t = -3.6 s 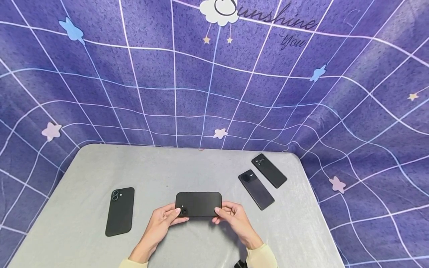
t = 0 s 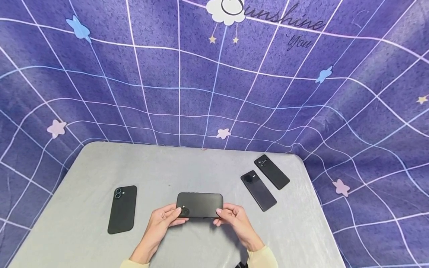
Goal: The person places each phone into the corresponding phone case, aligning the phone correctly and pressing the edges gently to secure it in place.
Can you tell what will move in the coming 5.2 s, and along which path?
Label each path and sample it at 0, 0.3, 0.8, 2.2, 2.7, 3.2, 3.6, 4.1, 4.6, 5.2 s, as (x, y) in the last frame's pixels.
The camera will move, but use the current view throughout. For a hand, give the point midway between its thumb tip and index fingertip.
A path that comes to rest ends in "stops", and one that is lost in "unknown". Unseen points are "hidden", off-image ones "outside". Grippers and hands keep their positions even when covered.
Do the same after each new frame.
right hand: (211, 211) (211, 211) (212, 211) (213, 214) (211, 209) (210, 214) (210, 218) (210, 221) (208, 214) (208, 213)

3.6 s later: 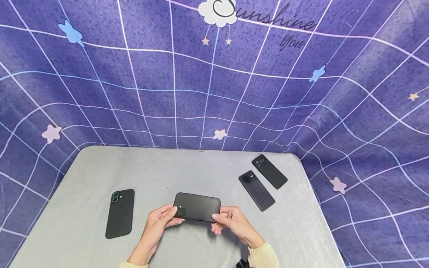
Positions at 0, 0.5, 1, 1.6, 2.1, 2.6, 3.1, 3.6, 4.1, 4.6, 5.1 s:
right hand: (208, 219) (208, 222) (206, 216) (206, 215) (203, 211) (203, 211) (203, 211) (202, 211) (203, 211) stops

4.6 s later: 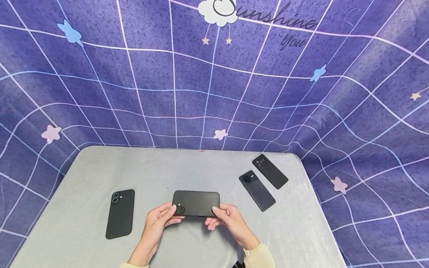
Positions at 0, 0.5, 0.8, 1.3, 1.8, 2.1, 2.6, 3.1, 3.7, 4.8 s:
dual-camera phone in black case: (196, 204) (196, 204) (196, 205) (199, 211) (199, 213) (198, 217) (197, 223) (197, 223) (197, 221) (190, 213)
left hand: (173, 206) (173, 207) (173, 207) (176, 211) (177, 213) (175, 209) (176, 210) (177, 210) (178, 210) (176, 191)
right hand: (205, 211) (207, 212) (207, 212) (210, 204) (211, 205) (209, 207) (207, 211) (210, 211) (210, 211) (196, 223)

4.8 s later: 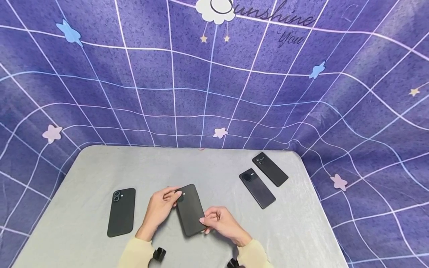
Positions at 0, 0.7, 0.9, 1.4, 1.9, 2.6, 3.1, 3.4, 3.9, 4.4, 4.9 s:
dual-camera phone in black case: (190, 211) (186, 198) stops
left hand: (176, 189) (178, 177) (178, 178) (178, 178) (178, 181) (178, 193) (229, 212) (239, 192) (248, 177) (247, 178) (246, 180)
right hand: (196, 221) (190, 209) (190, 210) (189, 209) (190, 210) (210, 215) (245, 199) (258, 183) (268, 167) stops

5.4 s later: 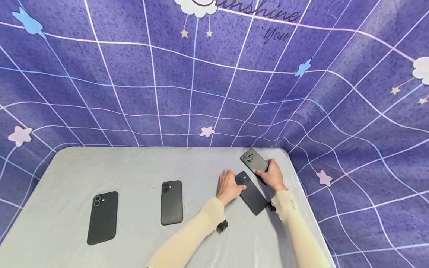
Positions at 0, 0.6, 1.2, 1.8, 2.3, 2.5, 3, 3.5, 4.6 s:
dark phone with round camera: (251, 193) (244, 198) (234, 207) (223, 216) (217, 212) stops
black phone case with camera holes: (257, 165) (258, 170) (253, 180) (243, 194) (241, 200) (242, 199) (235, 198) (220, 209) (214, 210)
left hand: (236, 180) (232, 183) (222, 189) (212, 196) (203, 193) (203, 192) (201, 190) (200, 188) (206, 190)
right hand: (256, 166) (261, 170) (257, 183) (247, 196) (244, 204) (246, 203) (240, 202) (226, 209) (219, 212)

